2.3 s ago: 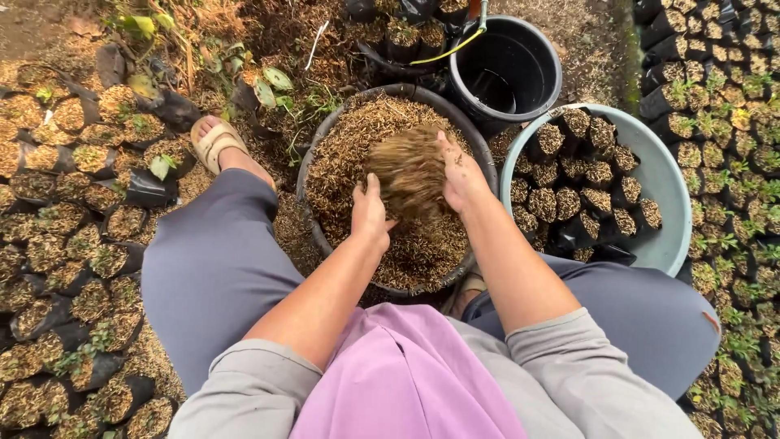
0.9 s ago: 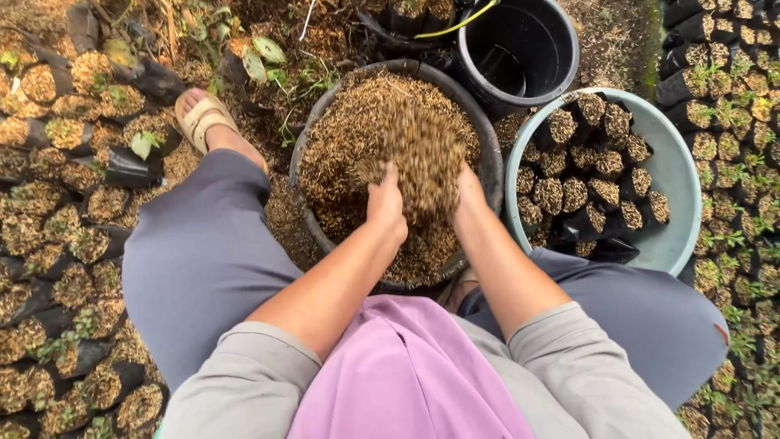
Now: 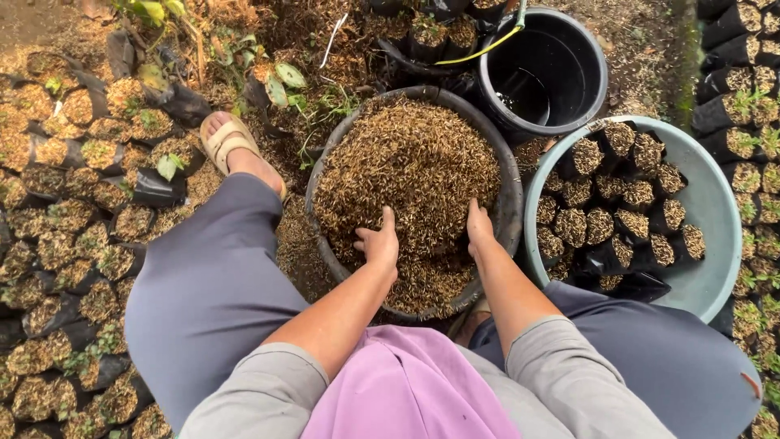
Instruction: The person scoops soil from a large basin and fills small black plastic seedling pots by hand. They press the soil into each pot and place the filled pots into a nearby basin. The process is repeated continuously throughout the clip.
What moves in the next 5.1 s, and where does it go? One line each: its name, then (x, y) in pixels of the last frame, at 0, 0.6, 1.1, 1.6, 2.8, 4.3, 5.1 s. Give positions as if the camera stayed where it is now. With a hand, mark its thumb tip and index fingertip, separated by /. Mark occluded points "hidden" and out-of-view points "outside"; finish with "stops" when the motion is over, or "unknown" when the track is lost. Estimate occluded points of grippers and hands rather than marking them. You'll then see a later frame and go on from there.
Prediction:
left hand: (385, 208)/(353, 231) (426, 193)/(394, 209) (391, 177)/(367, 187) (385, 185)/(361, 195) (409, 239)/(366, 259) (379, 180)/(377, 186) (405, 181)/(415, 188)
right hand: (473, 191)/(481, 202) (478, 174)/(447, 182) (453, 180)/(456, 166) (436, 262)/(412, 253) (464, 212)/(466, 229) (425, 278)/(421, 244) (429, 211)/(447, 164)

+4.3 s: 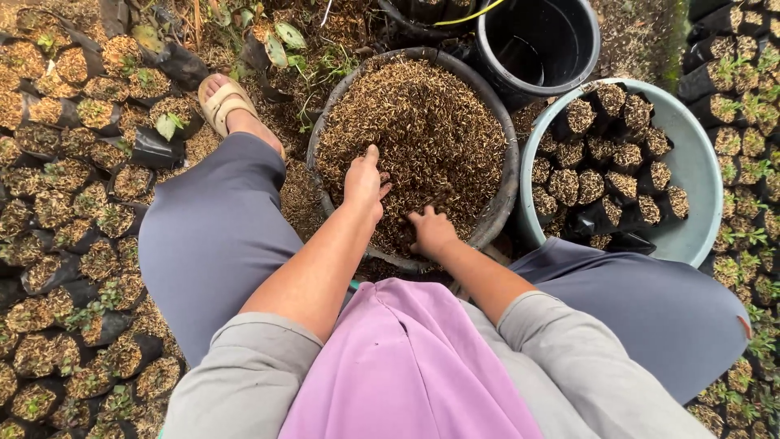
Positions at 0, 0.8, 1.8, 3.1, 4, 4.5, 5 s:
small black plastic seedling bag: hidden (421, 164) (429, 160) (422, 163) (413, 163) (396, 147) (389, 126)
left hand: (370, 149)/(368, 158) (396, 151)/(406, 160) (402, 141)/(424, 154) (397, 146)/(411, 140) (395, 149)/(387, 153) (381, 127)/(374, 124) (387, 87)/(378, 83)
right hand: (414, 251)/(411, 217) (420, 181)/(438, 135) (426, 172)/(446, 122) (436, 154)/(442, 141) (432, 158)/(429, 147) (433, 157)/(431, 151) (423, 131)/(425, 114)

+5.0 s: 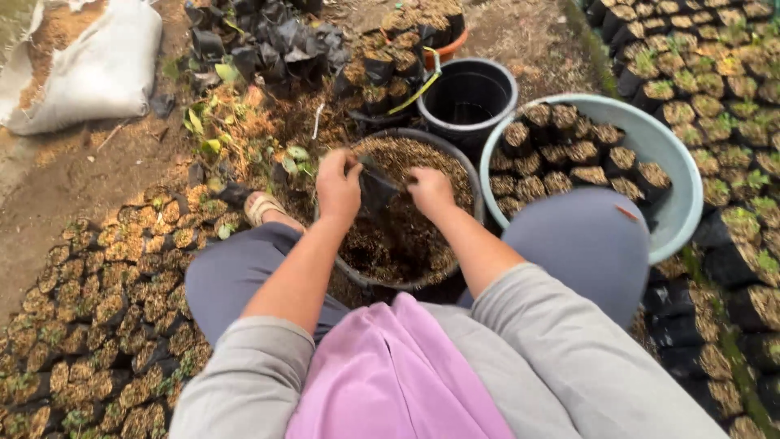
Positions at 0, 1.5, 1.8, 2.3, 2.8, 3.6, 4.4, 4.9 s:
small black plastic seedling bag: (375, 189) (339, 86) (311, 58) hidden hidden hidden hidden hidden
dark clump of roots and soil: hidden (415, 225) (431, 221) (430, 213) (348, 124) hidden hidden hidden
left hand: (360, 161)/(352, 160) (315, 83)/(312, 91) (284, 49)/(283, 61) (341, 105)/(336, 92) (324, 124)/(327, 122) (369, 143)/(366, 144) (383, 211)/(379, 214) (368, 201)/(356, 205)
right hand: (407, 187)/(406, 175) (421, 218)/(421, 219) (435, 228)/(432, 222) (438, 210)/(442, 208) (353, 120)/(357, 103) (467, 242)/(490, 252) (398, 180)/(407, 165) (414, 240)/(413, 217)

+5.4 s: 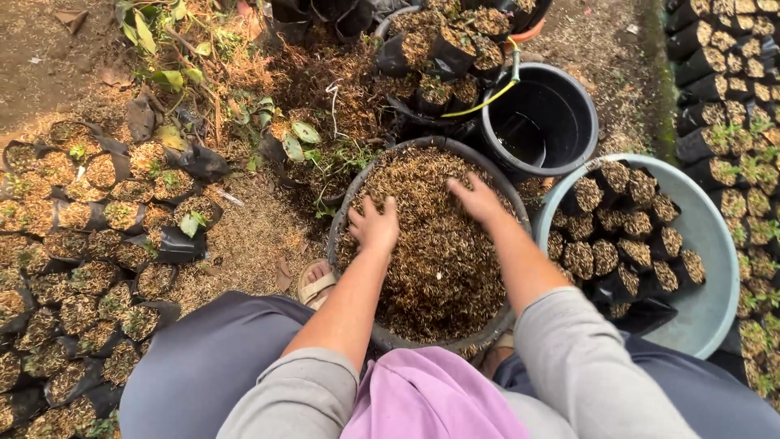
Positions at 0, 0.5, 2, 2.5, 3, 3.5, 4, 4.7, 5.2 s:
left hand: (389, 198)/(363, 197) (431, 208)/(412, 209) (414, 231)/(376, 214) (416, 229)/(374, 219) (400, 199)/(376, 205) (376, 233)/(347, 223) (366, 241)/(335, 229) (385, 203)/(378, 206) (420, 235)/(384, 219)
right hand: (444, 178)/(469, 167) (441, 243)/(451, 220) (458, 198)/(478, 180) (443, 212)/(458, 212) (430, 203)/(428, 196) (441, 195)/(461, 194) (426, 205)/(443, 215) (418, 214)/(414, 199) (452, 165)/(459, 162)

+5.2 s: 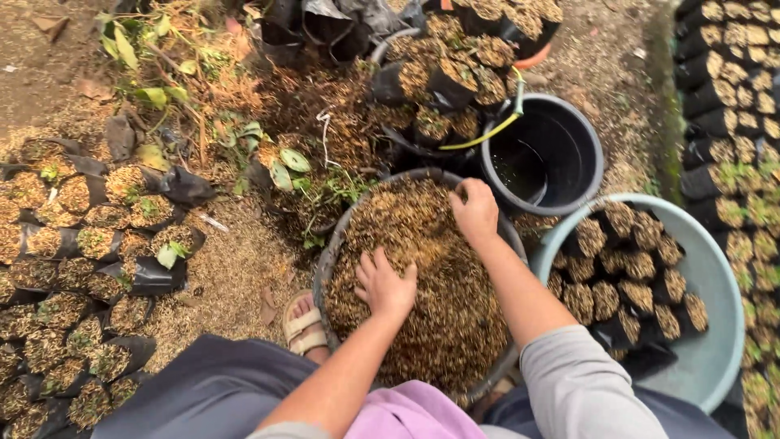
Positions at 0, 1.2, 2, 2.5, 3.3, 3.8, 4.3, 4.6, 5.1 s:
left hand: (415, 266)/(378, 247) (410, 284)/(375, 264) (411, 285)/(376, 264) (410, 283)/(375, 261) (421, 235)/(396, 224) (400, 214)/(399, 215) (394, 259)/(383, 258) (392, 239)/(374, 233) (392, 246)/(373, 244)
right hand: (450, 192)/(458, 189) (430, 183)/(439, 182) (436, 190)/(442, 194) (439, 180)/(442, 183) (426, 242)/(429, 228) (410, 329)/(405, 288) (448, 256)/(445, 221) (401, 226)/(409, 186) (468, 259)/(490, 235)

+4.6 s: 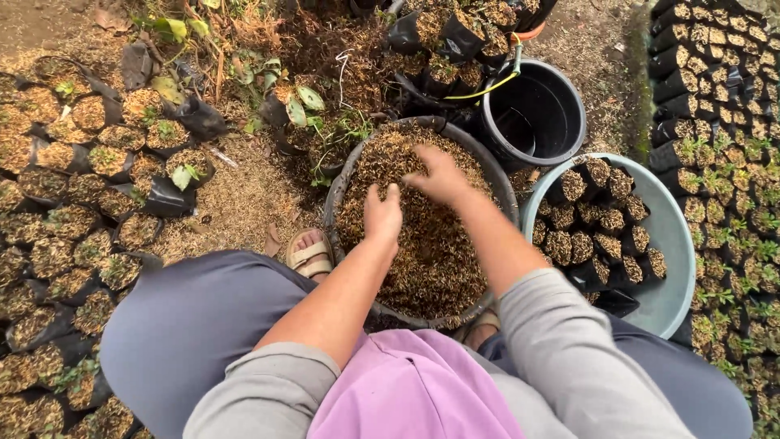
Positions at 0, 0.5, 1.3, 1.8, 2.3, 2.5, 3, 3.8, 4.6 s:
left hand: (393, 186)/(374, 183) (392, 194)/(372, 196) (401, 202)/(371, 204) (420, 192)/(410, 195) (395, 196)/(375, 200) (402, 202)/(381, 206) (430, 197)/(414, 199) (390, 161)/(391, 167) (378, 157)/(379, 162)
right hand: (400, 177)/(410, 142) (459, 213)/(480, 195) (479, 216)/(500, 221) (453, 205)/(441, 210) (456, 173)/(469, 157) (453, 189)/(468, 173) (468, 207)/(455, 212) (426, 265)/(406, 254) (386, 259)/(373, 241)

